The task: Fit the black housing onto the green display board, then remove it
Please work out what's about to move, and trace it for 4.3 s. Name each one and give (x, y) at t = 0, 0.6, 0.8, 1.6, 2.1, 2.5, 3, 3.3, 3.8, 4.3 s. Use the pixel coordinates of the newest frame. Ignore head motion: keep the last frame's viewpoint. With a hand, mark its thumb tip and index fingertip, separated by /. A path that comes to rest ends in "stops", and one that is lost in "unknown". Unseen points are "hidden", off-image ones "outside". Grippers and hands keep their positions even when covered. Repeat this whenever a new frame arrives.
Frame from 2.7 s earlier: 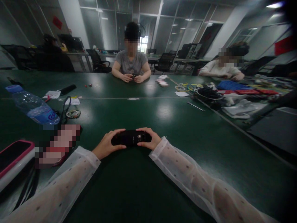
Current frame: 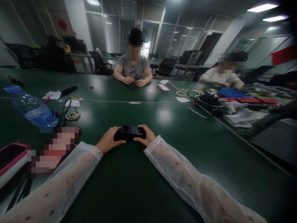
black plastic housing: (130, 133) (144, 119) (144, 119) (134, 128) (130, 132) (130, 134) stops
right hand: (134, 139)/(138, 127) (144, 125)/(151, 120) (144, 126)/(150, 120) (136, 135)/(140, 122) (134, 138)/(136, 126) (134, 140)/(136, 129) stops

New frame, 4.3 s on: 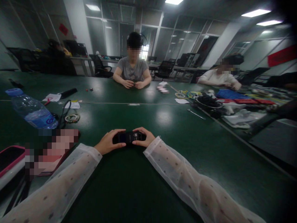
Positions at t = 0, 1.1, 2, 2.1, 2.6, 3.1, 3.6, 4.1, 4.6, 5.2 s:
black plastic housing: (129, 138) (129, 135) (134, 128) (136, 125) (144, 119) (134, 130) (129, 135) stops
right hand: (134, 144)/(134, 132) (134, 141)/(135, 130) (138, 135)/(139, 124) (139, 133)/(141, 123) (147, 124)/(149, 120) (136, 137)/(138, 126) (135, 141)/(135, 128) (135, 144)/(135, 130) stops

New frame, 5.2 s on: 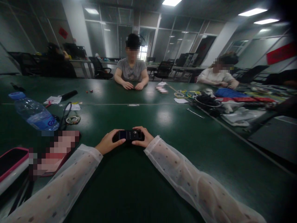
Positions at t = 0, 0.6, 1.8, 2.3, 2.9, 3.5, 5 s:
black plastic housing: (129, 136) (129, 137) (129, 138) (129, 137) (129, 134) (129, 135) (133, 128)
right hand: (133, 144)/(134, 129) (133, 143)/(133, 132) (134, 144)/(133, 132) (134, 143)/(133, 132) (134, 138)/(135, 130) (134, 142)/(135, 130) (135, 135)/(139, 123)

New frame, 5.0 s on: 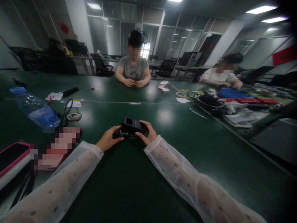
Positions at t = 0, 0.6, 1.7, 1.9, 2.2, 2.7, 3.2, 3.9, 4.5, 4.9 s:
black plastic housing: (134, 126) (129, 132) (129, 136) stops
left hand: (123, 138)/(123, 127) (125, 140)/(123, 124) (125, 141)/(126, 129) (126, 141)/(126, 129) (125, 141)/(126, 129) (123, 133)/(125, 129) (124, 138)/(126, 130) (126, 139)/(126, 132) (126, 138)/(126, 132) (126, 145)/(126, 130)
right hand: (136, 133)/(140, 122) (134, 138)/(136, 126) (133, 142)/(134, 131) (133, 142)/(134, 131) (134, 142)/(134, 131) (134, 142)/(134, 131) (134, 143)/(134, 131) (133, 144)/(132, 131) (133, 145)/(132, 132) (133, 141)/(133, 130)

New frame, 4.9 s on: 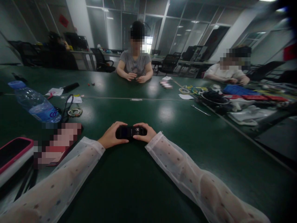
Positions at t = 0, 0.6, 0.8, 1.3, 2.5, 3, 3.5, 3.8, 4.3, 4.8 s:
black plastic housing: (131, 132) (130, 127) (131, 127) (144, 117) (131, 128) (130, 129) (130, 130) (131, 130) (131, 131) (131, 128)
left hand: (128, 141)/(128, 126) (125, 134)/(123, 123) (125, 135)/(124, 122) (125, 134)/(125, 123) (126, 136)/(123, 119) (127, 135)/(125, 122) (127, 135)/(127, 123) (127, 135)/(127, 124) (127, 137)/(127, 126) (127, 135)/(127, 123)
right hand: (135, 138)/(135, 127) (135, 134)/(137, 121) (136, 134)/(138, 123) (144, 123)/(152, 117) (135, 134)/(137, 122) (136, 137)/(137, 125) (134, 138)/(136, 124) (135, 137)/(135, 126) (135, 138)/(135, 127) (135, 134)/(136, 124)

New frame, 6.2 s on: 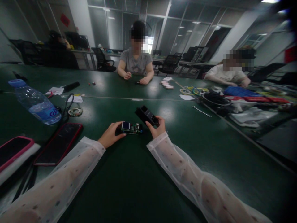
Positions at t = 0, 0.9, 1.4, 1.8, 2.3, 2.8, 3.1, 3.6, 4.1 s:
black plastic housing: (148, 116) (146, 121) (138, 120) (131, 126) (132, 128) (131, 130) (131, 131) stops
left hand: (125, 134)/(125, 122) (125, 134)/(124, 124) (125, 134)/(124, 124) (125, 135)/(123, 120) (127, 134)/(125, 121) (127, 134)/(127, 126) (127, 136)/(126, 127) (128, 138)/(128, 128) (128, 140)/(128, 127)
right hand: (146, 122)/(155, 117) (145, 127)/(152, 120) (141, 127)/(146, 117) (138, 131)/(139, 120) (137, 135)/(138, 123) (135, 136)/(137, 126) (135, 138)/(136, 127) stops

